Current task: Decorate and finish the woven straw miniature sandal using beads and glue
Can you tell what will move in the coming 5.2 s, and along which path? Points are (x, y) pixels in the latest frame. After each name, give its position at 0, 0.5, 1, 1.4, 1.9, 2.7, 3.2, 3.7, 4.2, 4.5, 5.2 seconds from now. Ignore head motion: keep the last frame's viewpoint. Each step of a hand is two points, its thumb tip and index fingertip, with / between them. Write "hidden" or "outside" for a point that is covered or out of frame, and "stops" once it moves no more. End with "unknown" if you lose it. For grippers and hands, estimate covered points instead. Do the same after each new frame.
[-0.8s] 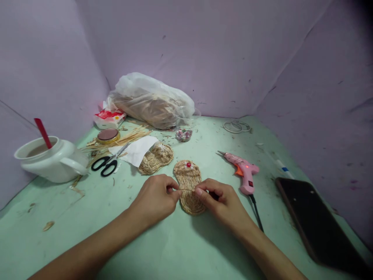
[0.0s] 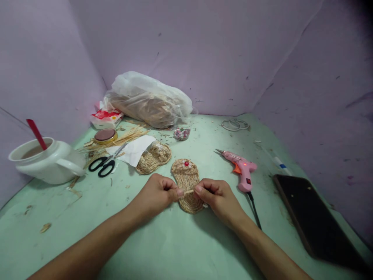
woven straw sandal with red bead: (188, 184) (186, 183) (185, 185) (188, 181) (194, 181) (189, 187) (189, 186) (187, 186) (200, 184) (198, 184) (193, 195)
left hand: (184, 192)/(177, 201) (189, 188)/(175, 199) (178, 193)/(171, 204) (181, 199)/(179, 199) (179, 194)/(179, 195) (178, 201)/(177, 205) (176, 200)/(175, 203) (169, 191)/(171, 196) (194, 164)/(194, 165) (195, 168)/(192, 163) (187, 171)/(189, 171)
right hand: (194, 188)/(199, 200) (195, 186)/(187, 181) (192, 190)/(191, 197) (190, 192)/(191, 200) (195, 191)/(189, 195) (191, 196)/(189, 204) (190, 198)/(190, 205) (216, 186)/(213, 183) (198, 168)/(193, 172) (195, 166)/(193, 167) (193, 170)/(191, 174)

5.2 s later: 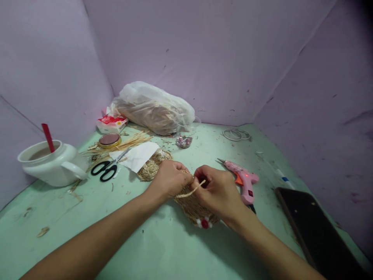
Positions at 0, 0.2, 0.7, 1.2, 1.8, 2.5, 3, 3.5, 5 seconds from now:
woven straw sandal with red bead: (195, 205) (196, 201) (198, 197) (197, 197) (197, 197) (197, 199) (198, 201) (199, 201) (201, 216)
left hand: (190, 180)/(191, 179) (192, 178)/(192, 177) (190, 173)/(194, 176) (188, 178)/(181, 188) (186, 179)/(184, 189) (186, 177)/(187, 185) (190, 176)/(189, 182) (192, 177)/(190, 184) (194, 193)/(188, 195)
right hand: (195, 179)/(194, 183) (196, 180)/(194, 184) (197, 177)/(197, 178) (197, 179)/(196, 177) (196, 179)/(196, 178) (195, 179)/(197, 179) (195, 179)/(196, 180) (194, 180)/(195, 179) (197, 197)/(193, 198)

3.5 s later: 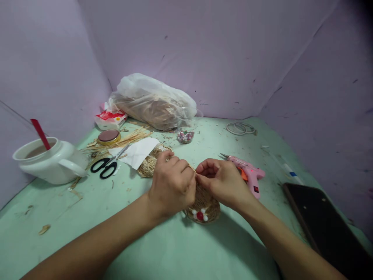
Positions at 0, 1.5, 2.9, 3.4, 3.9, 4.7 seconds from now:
woven straw sandal with red bead: (201, 198) (204, 214) (197, 192) (193, 193) (194, 195) (193, 192)
left hand: (194, 173)/(191, 181) (196, 191)/(190, 192) (184, 204)/(184, 207) (183, 198)/(183, 192) (183, 203)/(186, 206) (186, 199)/(185, 195)
right hand: (196, 176)/(197, 176) (199, 194)/(195, 195) (208, 215)/(207, 204) (207, 208)/(201, 199) (207, 211)/(205, 208) (203, 219)/(198, 214)

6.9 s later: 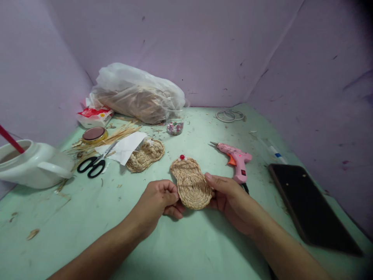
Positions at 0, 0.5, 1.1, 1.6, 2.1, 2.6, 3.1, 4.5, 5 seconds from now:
woven straw sandal with red bead: (190, 184) (193, 182) (197, 180) (203, 176) (201, 177) (181, 181) (186, 182) (187, 192) (187, 192)
left hand: (184, 196)/(179, 198) (191, 205)/(185, 210) (192, 199)/(187, 203) (191, 201)/(188, 209) (186, 188)/(181, 178) (175, 185)/(168, 187) (186, 186)/(176, 193) (174, 211)/(177, 211) (180, 206)/(181, 209)
right hand: (202, 176)/(191, 180) (198, 196)/(194, 180) (194, 198)/(196, 182) (199, 193)/(202, 178) (197, 187)/(198, 177) (193, 207)/(194, 173) (185, 213)/(184, 197) (213, 194)/(210, 190) (200, 193)/(203, 195)

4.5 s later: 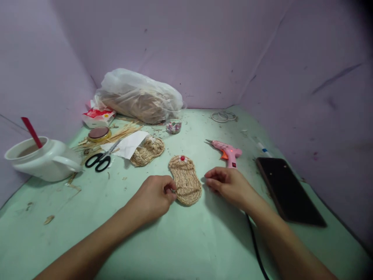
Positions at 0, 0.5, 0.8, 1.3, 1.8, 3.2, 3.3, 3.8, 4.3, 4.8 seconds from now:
woven straw sandal with red bead: (185, 180) (186, 181) (185, 180) (196, 173) (195, 175) (197, 170) (197, 170) (191, 168) (189, 178) (192, 183)
left hand: (174, 197)/(177, 197) (179, 192)/(180, 194) (178, 189)/(178, 192) (183, 187)/(181, 178) (182, 188)/(184, 194) (182, 193)/(186, 173) (183, 196)/(186, 171) (186, 195)/(178, 167) (183, 188)/(177, 181) (180, 191)/(183, 187)
right hand: (208, 183)/(205, 179) (197, 181)/(200, 183) (197, 179)/(199, 168) (197, 178)/(191, 171) (195, 183)/(193, 168) (195, 175)/(197, 166) (196, 172)/(196, 166) (201, 170)/(190, 170) (194, 172)/(197, 192) (208, 198)/(207, 189)

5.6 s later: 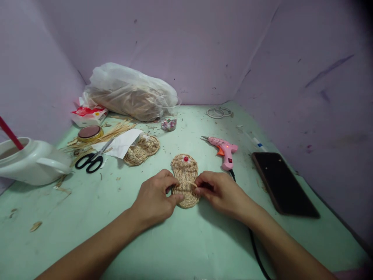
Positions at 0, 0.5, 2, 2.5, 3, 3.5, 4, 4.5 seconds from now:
woven straw sandal with red bead: (185, 181) (190, 180) (188, 182) (188, 182) (188, 182) (188, 182) (186, 176) (194, 168)
left hand: (181, 194)/(180, 190) (188, 192)/(189, 176) (172, 161)/(161, 175) (199, 182)/(189, 200) (185, 176)/(183, 167) (168, 166)/(164, 164) (179, 174)/(173, 182) (183, 173)/(179, 179)
right hand: (197, 189)/(196, 191) (211, 178)/(203, 176) (210, 166)/(210, 163) (186, 192)/(185, 187) (189, 197)/(188, 185) (211, 165)/(210, 165) (197, 175)/(199, 170) (204, 163)/(198, 166)

